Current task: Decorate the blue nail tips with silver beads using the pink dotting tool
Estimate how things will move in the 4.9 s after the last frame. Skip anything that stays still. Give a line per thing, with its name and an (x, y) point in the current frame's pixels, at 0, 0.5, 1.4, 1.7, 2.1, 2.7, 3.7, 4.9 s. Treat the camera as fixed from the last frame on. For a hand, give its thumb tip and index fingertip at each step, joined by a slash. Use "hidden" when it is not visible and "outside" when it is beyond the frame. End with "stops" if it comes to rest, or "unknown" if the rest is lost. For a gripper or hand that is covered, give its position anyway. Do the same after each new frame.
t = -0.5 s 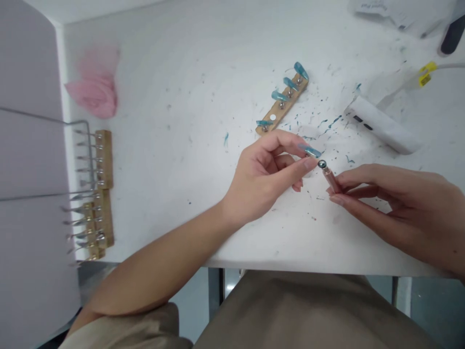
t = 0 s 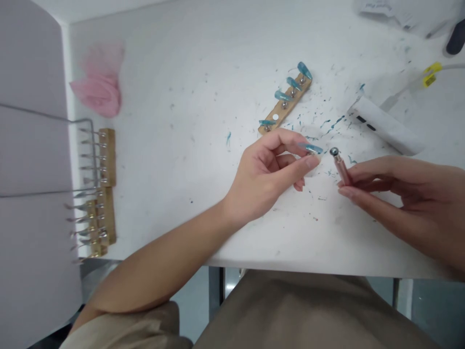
pink metallic dotting tool: (342, 170) (344, 175) (347, 183) stops
blue nail tip on metal peg: (313, 149) (312, 151) (326, 164) (336, 177) (356, 188) (364, 187) (372, 171) (356, 171)
wooden holder with blue nail tips: (286, 105) (286, 105) (286, 105) (286, 105) (286, 105) (286, 105) (355, 132) (385, 152)
left hand: (343, 176)/(307, 155) (342, 181)/(307, 153) (357, 192)/(333, 168) (364, 212)/(319, 187) (375, 229)/(340, 200) (318, 185)/(274, 111) (334, 173)/(295, 141) (355, 215)/(321, 171)

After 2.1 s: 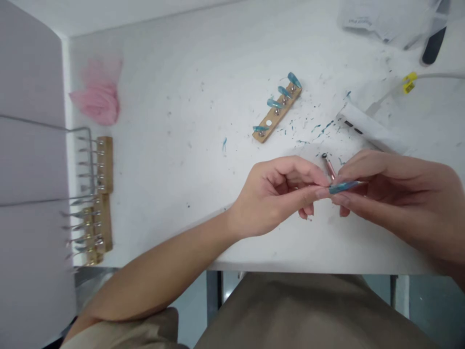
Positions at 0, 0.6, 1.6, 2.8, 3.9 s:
blue nail tip on metal peg: (343, 187) (351, 187) (357, 171) (343, 172) (343, 175)
wooden holder with blue nail tips: (278, 112) (278, 112) (335, 137) (362, 154) (289, 117)
left hand: (359, 225)/(328, 199) (308, 186)/(264, 119) (323, 174)/(284, 145) (344, 213)/(309, 173) (326, 195)/(328, 180)
right hand: (331, 206)/(323, 185) (330, 191)/(325, 187) (337, 173)/(341, 170) (342, 169)/(330, 168) (340, 174)/(327, 175)

